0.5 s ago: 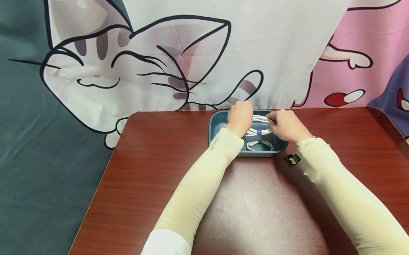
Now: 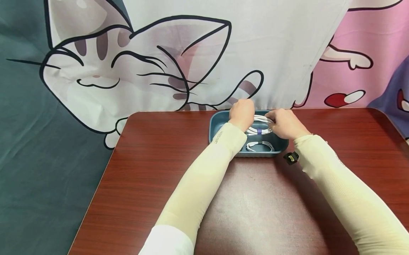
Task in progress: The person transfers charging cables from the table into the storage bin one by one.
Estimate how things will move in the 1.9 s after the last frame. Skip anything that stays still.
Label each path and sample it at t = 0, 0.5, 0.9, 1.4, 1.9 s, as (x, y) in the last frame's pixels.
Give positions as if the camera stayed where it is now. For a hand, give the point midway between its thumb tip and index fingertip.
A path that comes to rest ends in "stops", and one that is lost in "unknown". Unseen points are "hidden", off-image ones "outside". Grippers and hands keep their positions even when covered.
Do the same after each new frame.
left hand: (250, 110) (248, 113) (248, 114) (249, 116) (248, 123)

